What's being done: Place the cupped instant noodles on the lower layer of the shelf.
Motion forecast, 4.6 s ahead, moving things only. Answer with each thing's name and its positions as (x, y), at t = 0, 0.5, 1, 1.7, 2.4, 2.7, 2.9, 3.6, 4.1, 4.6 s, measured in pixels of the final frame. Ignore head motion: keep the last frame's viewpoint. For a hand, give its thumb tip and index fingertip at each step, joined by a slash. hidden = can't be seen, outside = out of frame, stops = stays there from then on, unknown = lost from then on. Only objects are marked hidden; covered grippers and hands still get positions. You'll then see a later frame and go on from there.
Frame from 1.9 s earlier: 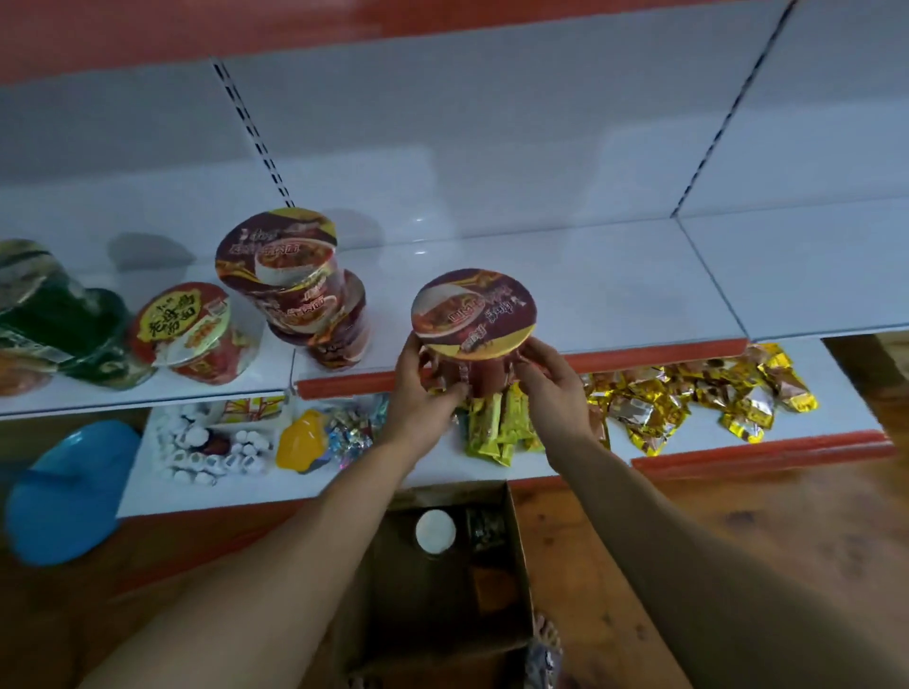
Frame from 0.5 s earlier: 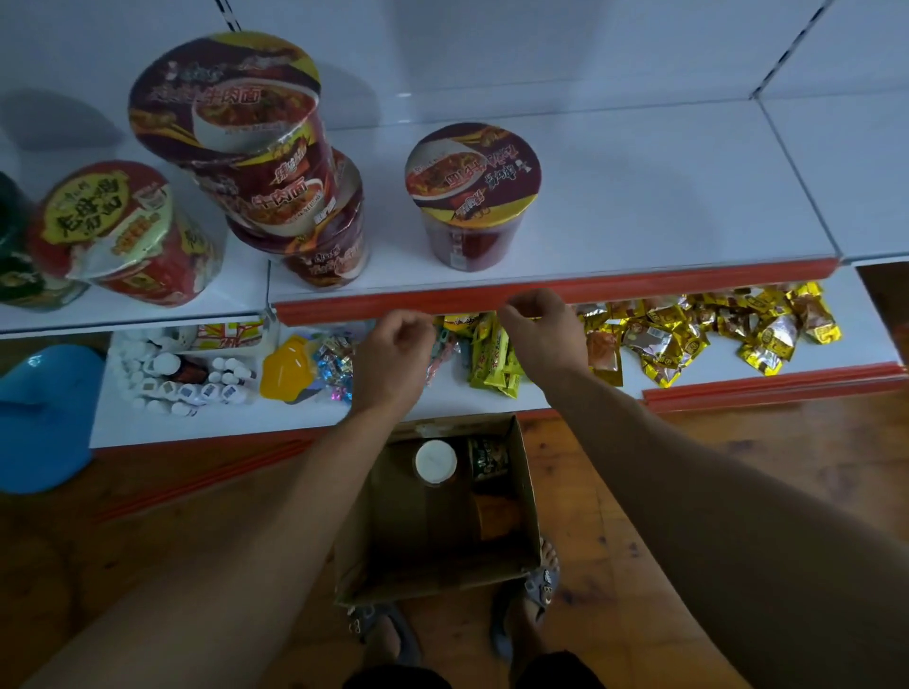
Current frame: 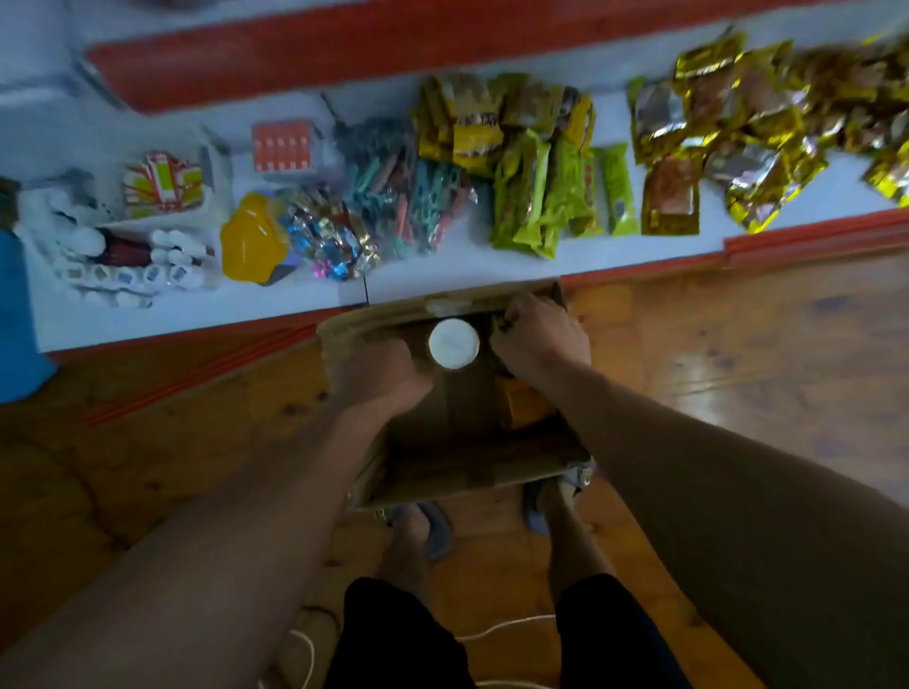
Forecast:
orange instant noodle cup: (453, 344) (453, 344) (452, 354) (479, 394) (644, 481) outside hidden hidden outside outside
left hand: (424, 371)/(416, 386) (439, 372)/(427, 358) (444, 369)/(428, 341) (445, 384)/(433, 419) outside/(603, 531) unknown
right hand: (499, 332)/(508, 317) (471, 368)/(482, 355) (464, 369)/(471, 353) (514, 427)/(512, 385) (887, 684)/(841, 545) unknown

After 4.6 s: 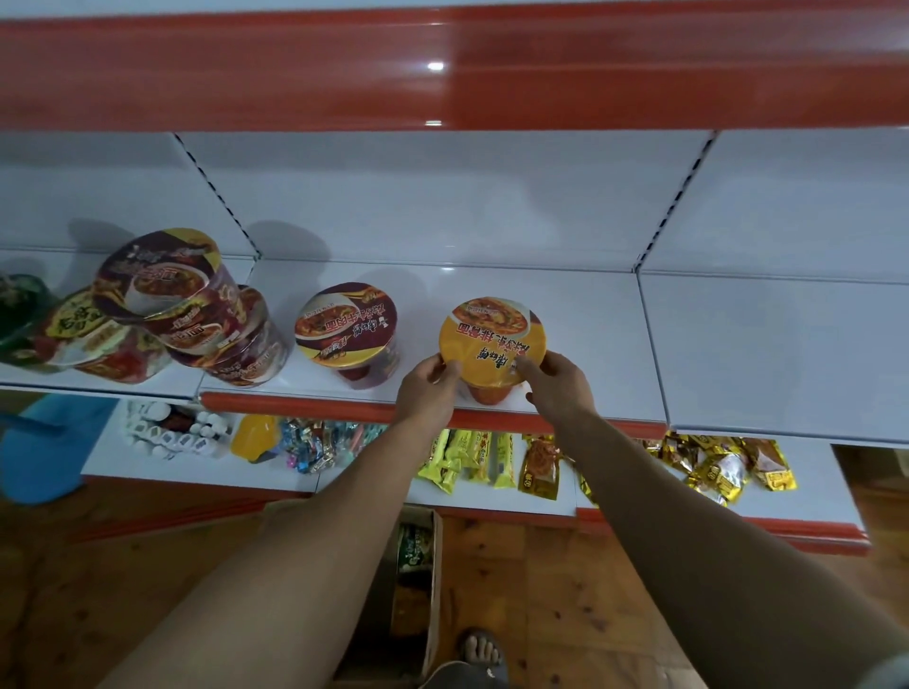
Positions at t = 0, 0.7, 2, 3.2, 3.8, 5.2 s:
orange instant noodle cup: (411, 608) (411, 608) (406, 597) (332, 596) (304, 585) (498, 301)
left hand: (458, 357)/(457, 354) (336, 492)/(326, 510) (401, 599)/(401, 608) (317, 603)/(323, 575) (247, 616)/(269, 580) (470, 312)/(473, 296)
right hand: (521, 351)/(520, 354) (395, 462)/(404, 476) (399, 602)/(413, 591) (316, 564)/(349, 574) (321, 592)/(349, 572) (541, 306)/(541, 305)

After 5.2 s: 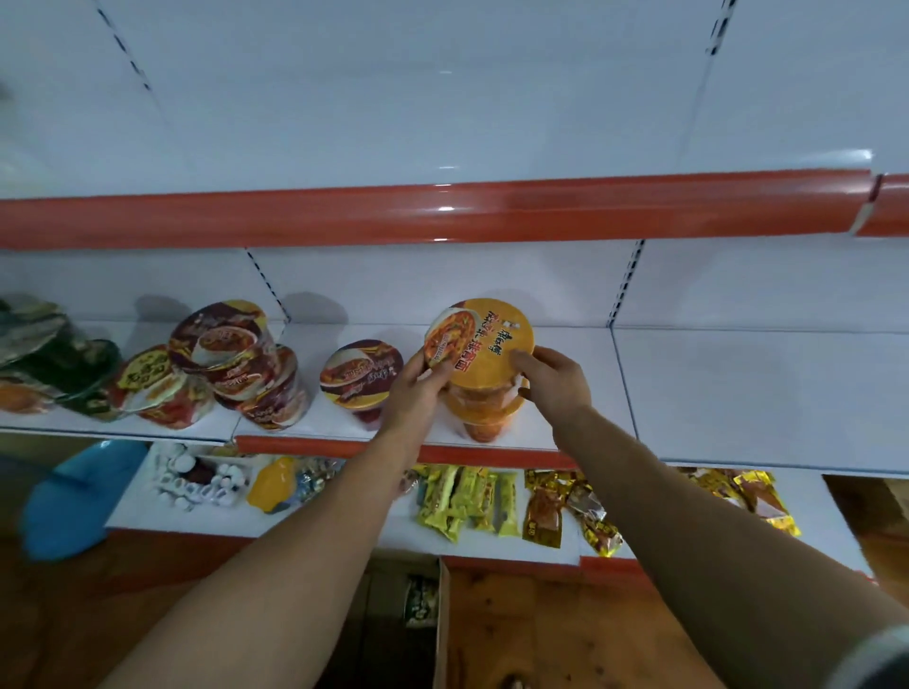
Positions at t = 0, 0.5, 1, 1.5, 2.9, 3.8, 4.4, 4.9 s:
green instant noodle cup: (420, 601) (420, 601) (420, 601) (420, 601) (406, 601) (332, 621) (248, 596) (341, 550)
left hand: (458, 358)/(460, 345) (454, 347)/(454, 335) (399, 397)/(407, 398) (267, 537)/(265, 558) (423, 619)/(427, 618) (324, 636)/(329, 638) (237, 621)/(231, 599) (320, 592)/(311, 548)
right hand: (512, 352)/(512, 351) (510, 343)/(511, 349) (504, 384)/(505, 395) (328, 488)/(337, 500) (410, 600)/(412, 579) (338, 607)/(346, 600) (262, 596)/(288, 580) (365, 573)/(396, 547)

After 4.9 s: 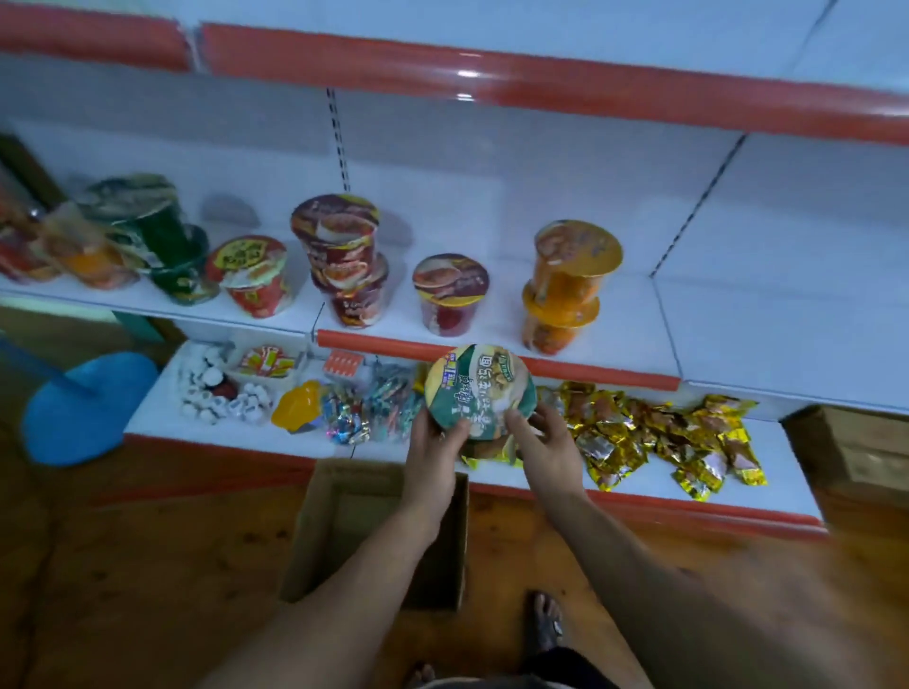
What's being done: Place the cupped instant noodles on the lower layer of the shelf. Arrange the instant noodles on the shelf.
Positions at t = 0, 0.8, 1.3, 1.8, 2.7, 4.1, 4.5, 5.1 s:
green instant noodle cup: (480, 393) (712, 312) (687, 315) (694, 314) hidden hidden hidden hidden
left hand: (471, 418)/(451, 392) (704, 327)/(680, 313) (676, 327)/(665, 313) (666, 322)/(645, 325) outside outside outside outside
right hand: (509, 407)/(523, 398) (746, 325)/(741, 325) (710, 328)/(708, 332) (729, 330)/(721, 343) outside outside outside outside

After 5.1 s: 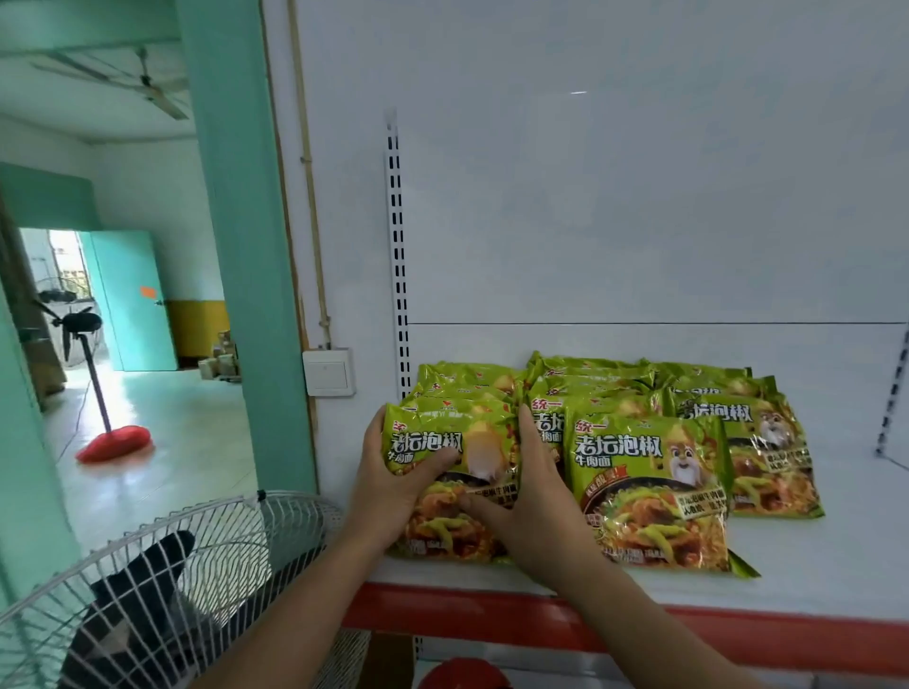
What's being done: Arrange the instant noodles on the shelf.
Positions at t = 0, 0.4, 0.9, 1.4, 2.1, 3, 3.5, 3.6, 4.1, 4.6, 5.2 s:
green instant noodle packet: (452, 480) (451, 476) (447, 457) (456, 461) (467, 464) (455, 464) (453, 465) (454, 464) (452, 463) (454, 461) (462, 461)
green instant noodle packet: (649, 492) (649, 492) (649, 492) (636, 484) (607, 471) (610, 480) stops
left hand: (460, 449)/(400, 401) (467, 512)/(397, 412) (470, 504)/(389, 390) (469, 501)/(371, 393) (484, 499)/(391, 393) (595, 521)/(584, 425) (593, 519)/(583, 425) (595, 521)/(584, 427) (593, 516)/(582, 424) (593, 505)/(576, 415) (507, 511)/(470, 396)
right hand: (456, 492)/(529, 392) (464, 483)/(533, 392) (466, 479)/(516, 390) (614, 481)/(722, 424) (602, 480)/(676, 442) (649, 341)/(660, 338) (605, 336)/(607, 348) (600, 345)/(602, 359) (548, 361)/(562, 355) (493, 360)/(492, 362) (518, 351)/(519, 337)

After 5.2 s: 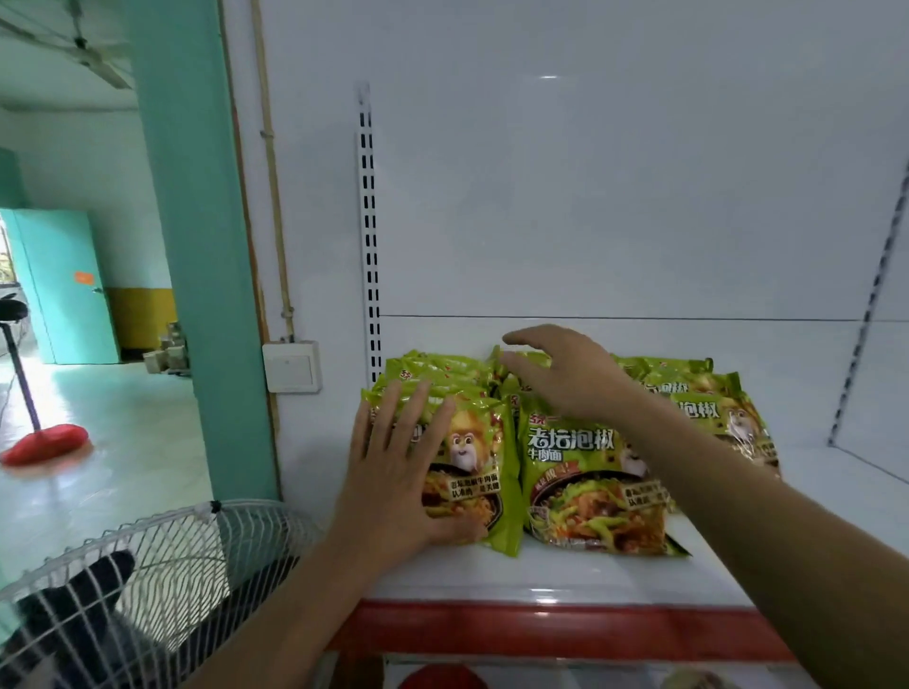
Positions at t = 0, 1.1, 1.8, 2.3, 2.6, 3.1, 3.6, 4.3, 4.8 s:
green instant noodle packet: (717, 426) (717, 426) (779, 457) (867, 423) (700, 426) (444, 493) (432, 484) (411, 496) (411, 496)
green instant noodle packet: hidden hidden hidden hidden (726, 430) (726, 430) (726, 430) (726, 430) (705, 432)
left hand: (492, 521)/(451, 397) (748, 540)/(745, 472) (763, 504)/(744, 436) (856, 421)/(771, 342) (692, 415)/(601, 379) (439, 532)/(363, 429) (439, 539)/(379, 436) (615, 574)/(622, 497) (636, 542)/(636, 471)
right hand: (503, 349)/(503, 334) (729, 417)/(751, 381) (767, 459)/(774, 446) (874, 421)/(858, 398) (742, 434)/(735, 401) (480, 510)/(510, 488) (448, 509)/(505, 425) (729, 452)/(740, 428) (744, 439)/(774, 431)

